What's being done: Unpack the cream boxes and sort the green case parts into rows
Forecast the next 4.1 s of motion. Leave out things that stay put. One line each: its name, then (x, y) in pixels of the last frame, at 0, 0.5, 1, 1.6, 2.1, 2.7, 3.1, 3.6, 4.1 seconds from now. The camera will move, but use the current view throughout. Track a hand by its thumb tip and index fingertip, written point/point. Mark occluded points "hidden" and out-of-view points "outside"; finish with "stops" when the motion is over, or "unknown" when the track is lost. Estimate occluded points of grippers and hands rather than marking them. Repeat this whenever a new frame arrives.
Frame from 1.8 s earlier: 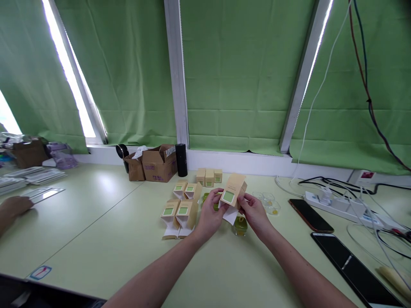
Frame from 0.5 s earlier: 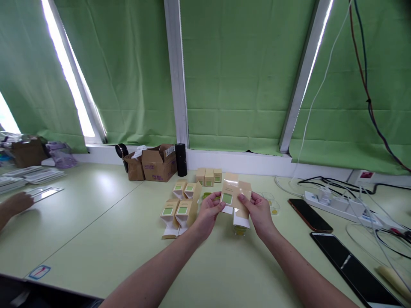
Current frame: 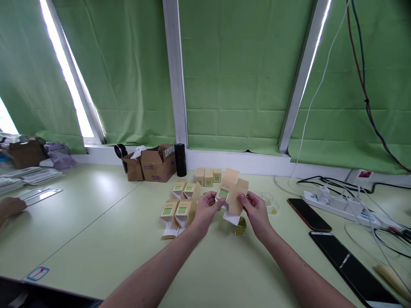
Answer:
opened cream carton with green label: (232, 195) (231, 197) (232, 196) (225, 188) (254, 175) (259, 183) stops
green case cover: (240, 224) (240, 224) (240, 224) (240, 224) (240, 224) (240, 224) (240, 224) (239, 220) (234, 207)
clear plastic case base: (239, 232) (239, 232) (239, 232) (239, 232) (239, 232) (239, 232) (239, 232) (239, 229) (234, 217)
left hand: (227, 198)/(223, 199) (219, 203)/(221, 201) (218, 201)/(221, 200) (221, 193)/(219, 194) (223, 195)/(223, 198) (225, 199)/(225, 202) (224, 200)/(225, 202) (242, 234)/(240, 215) (234, 212)/(230, 202)

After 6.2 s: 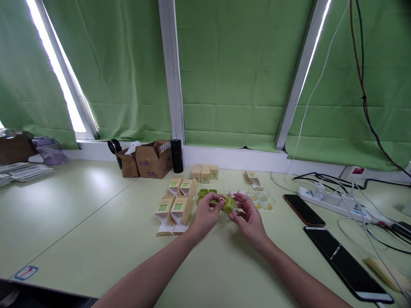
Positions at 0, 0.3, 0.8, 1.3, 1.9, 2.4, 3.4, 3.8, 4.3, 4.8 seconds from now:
green case cover: (229, 204) (229, 207) (221, 197) (217, 195) (218, 197) (219, 198) (229, 200) (233, 199) (231, 200) (226, 203)
clear plastic case base: (234, 210) (234, 212) (233, 208) (262, 202) (273, 211) stops
white rounded case insert: hidden hidden (226, 198) (222, 198) (224, 199) (224, 199) (234, 201) (239, 199) (236, 202) (232, 206)
small yellow pull ring: (223, 200) (224, 203) (214, 192) (211, 191) hidden hidden (222, 202) (226, 198) (224, 198) hidden
left hand: (226, 200)/(224, 202) (225, 203)/(224, 206) (219, 193)/(214, 196) (216, 190)/(211, 195) (217, 192)/(213, 196) (217, 192)/(213, 198) (220, 194)/(219, 206) (218, 193)/(215, 200) (223, 198)/(221, 196) (228, 207)/(228, 198)
right hand: (229, 213)/(234, 196) (229, 214)/(234, 196) (235, 213)/(237, 194) (264, 208)/(256, 196) (287, 218)/(272, 204) (284, 209)/(272, 194) (232, 205)/(232, 196) (238, 201)/(235, 198) (234, 204)/(235, 197) (234, 210)/(230, 199)

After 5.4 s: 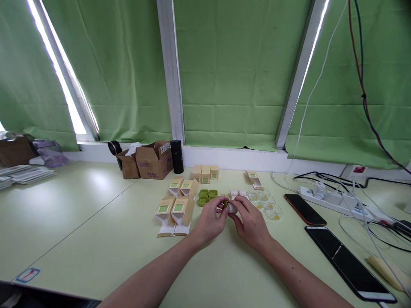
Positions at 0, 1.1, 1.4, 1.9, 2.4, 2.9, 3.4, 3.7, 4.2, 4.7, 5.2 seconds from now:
green case cover: (227, 205) (228, 203) (226, 205) (228, 203) (219, 195) stops
white rounded case insert: (232, 207) (233, 206) (233, 206) (234, 203) (244, 195) (244, 196) (249, 195) (248, 203) (245, 206) stops
left hand: (228, 208)/(230, 201) (228, 207)/(230, 200) (229, 213)/(230, 199) (228, 207)/(229, 197) (219, 195)/(218, 188) (218, 194)/(216, 186) (218, 195)/(216, 186) stops
right hand: (233, 212)/(228, 201) (233, 210)/(230, 201) (233, 210)/(231, 201) (233, 206)/(232, 200) (250, 194)/(241, 195) (248, 196)/(242, 191) (246, 198)/(250, 185) (254, 207)/(246, 201) (253, 210)/(245, 205) (253, 207)/(246, 207) (253, 207)/(245, 202)

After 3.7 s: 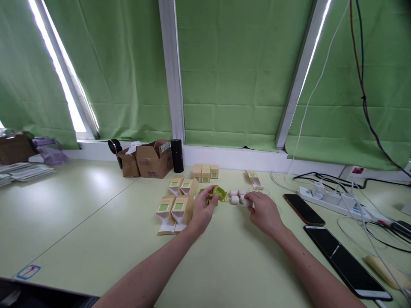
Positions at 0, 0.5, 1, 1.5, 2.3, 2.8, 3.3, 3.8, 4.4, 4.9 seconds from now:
green case cover: (219, 192) (219, 193) (219, 193) (220, 193) (233, 204) (235, 203) (236, 204) (237, 206) stops
small yellow pull ring: hidden hidden hidden hidden hidden (240, 208) (235, 206) (230, 206) stops
left hand: (219, 195)/(217, 186) (219, 195)/(217, 187) (219, 195)/(217, 187) (221, 196)/(218, 187) (238, 214)/(228, 202) (234, 207)/(229, 198) (228, 207)/(229, 197) (228, 209)/(231, 204) (227, 206)/(230, 206) (227, 207)/(230, 208)
right hand: (254, 207)/(246, 201) (253, 209)/(245, 205) (252, 207)/(246, 206) (252, 207)/(244, 202) (234, 211)/(236, 198) (236, 210)/(239, 198) (236, 212)/(238, 199) (234, 213)/(235, 200) stops

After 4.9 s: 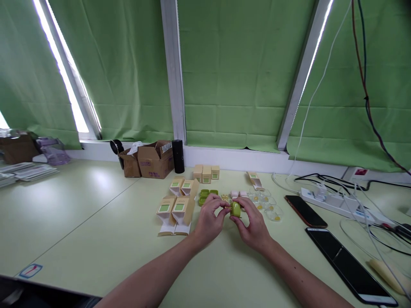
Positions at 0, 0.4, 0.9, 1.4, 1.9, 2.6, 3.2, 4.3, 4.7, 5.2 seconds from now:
green case cover: (236, 209) (236, 206) (234, 204) (232, 206) (232, 210) (233, 210) (232, 208) (217, 194) stops
left hand: (228, 208)/(231, 209) (229, 210)/(231, 204) (228, 210)/(228, 196) (231, 211)/(232, 199) (231, 215)/(236, 204) (228, 213)/(235, 203) (227, 211)/(234, 201) (216, 200)/(216, 188) stops
right hand: (234, 216)/(233, 202) (233, 213)/(232, 199) (236, 211)/(232, 195) (238, 213)/(233, 200) (239, 210)/(232, 209) (241, 208)/(235, 211) (239, 208)/(235, 211) (237, 208)/(233, 211) (231, 207)/(229, 210) (230, 205)/(228, 209)

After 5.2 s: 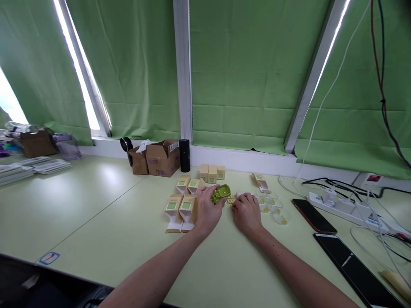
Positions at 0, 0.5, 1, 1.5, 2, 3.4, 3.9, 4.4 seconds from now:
green case cover: (222, 192) (220, 191) (224, 191) (223, 192) (224, 207) (221, 210) stops
left hand: (223, 198)/(220, 186) (222, 194)/(217, 185) (221, 188)/(222, 195) (221, 190)/(220, 196) (222, 208)/(221, 213) (219, 203)/(220, 203) (214, 186)/(209, 189) (219, 192)/(215, 195)
right hand: (236, 205)/(234, 209) (237, 207)/(235, 209) (231, 226)/(227, 227) (230, 227)/(227, 228) (230, 228)/(227, 229) (231, 229)/(227, 230) (235, 206)/(232, 208) (227, 177)/(224, 168)

